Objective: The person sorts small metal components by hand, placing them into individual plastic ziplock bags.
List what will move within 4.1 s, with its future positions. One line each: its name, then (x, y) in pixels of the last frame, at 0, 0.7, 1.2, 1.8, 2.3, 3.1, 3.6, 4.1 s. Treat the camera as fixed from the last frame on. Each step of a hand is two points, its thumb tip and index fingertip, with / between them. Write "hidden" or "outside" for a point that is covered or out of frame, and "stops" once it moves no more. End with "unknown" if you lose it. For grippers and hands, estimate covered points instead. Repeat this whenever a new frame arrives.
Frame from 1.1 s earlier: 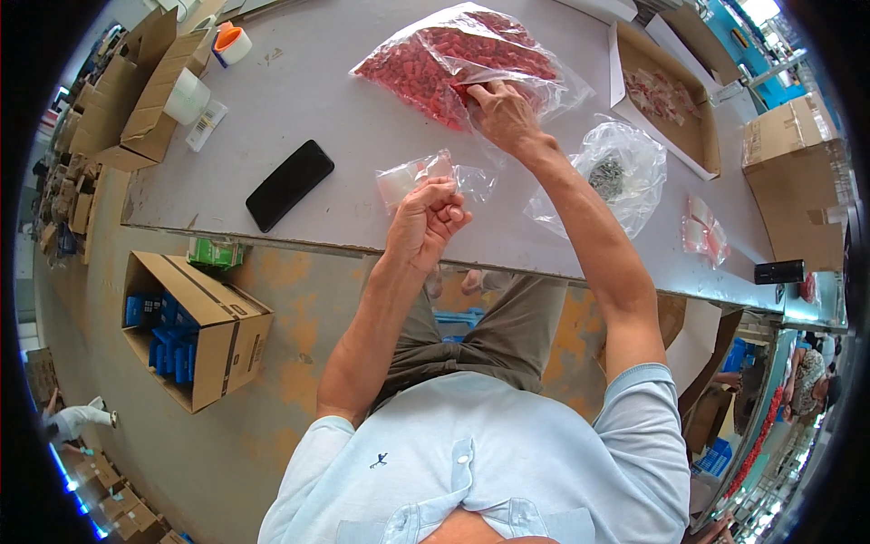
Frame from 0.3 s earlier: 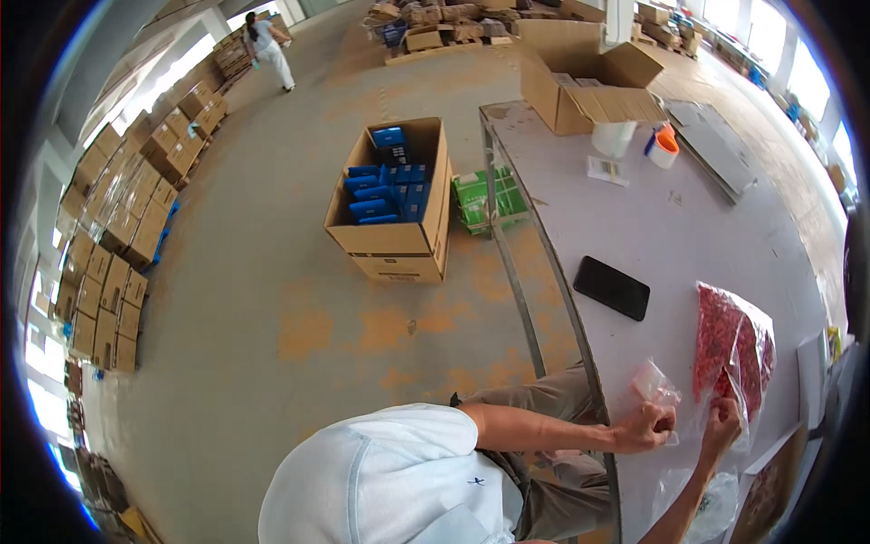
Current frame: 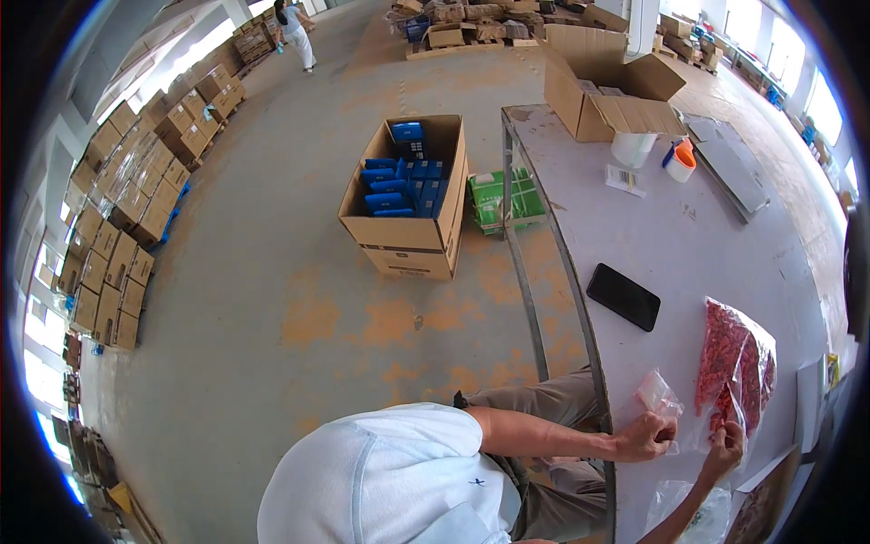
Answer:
small clear ziplock bag: (674, 443) (665, 452) (670, 450) (675, 448) (672, 451) (657, 456) (648, 474) (645, 484)
small red plastic piece: hidden (664, 466) hidden hidden hidden (657, 459) (640, 475) hidden
left hand: (666, 443)/(666, 440) (664, 447)/(664, 444) (663, 461)/(663, 457) (669, 448)/(666, 445) (663, 453)/(664, 448) (663, 446)/(658, 448) (657, 467)/(657, 462) (649, 476)/(649, 475)
right hand: (721, 431)/(723, 427) (665, 473)/(669, 468) (668, 466)/(671, 468) (675, 455)/(679, 454) (672, 457)/(676, 455) (664, 468)/(675, 462) (655, 477)/(656, 474) (655, 486)/(653, 485)

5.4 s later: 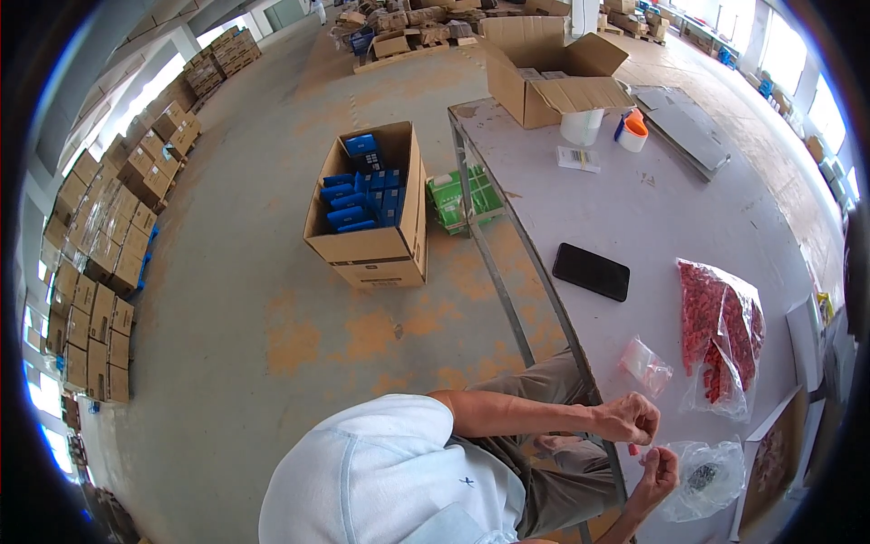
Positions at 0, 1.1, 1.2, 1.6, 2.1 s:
left hand: (646, 441)/(646, 440) (637, 450)/(638, 447) (627, 444)/(632, 443) (647, 441)/(646, 443) (643, 444)/(644, 444)
right hand: (656, 450)/(653, 453) (640, 466)/(643, 463) (632, 456)/(640, 451) (656, 459)/(651, 454) (641, 461)/(642, 458)

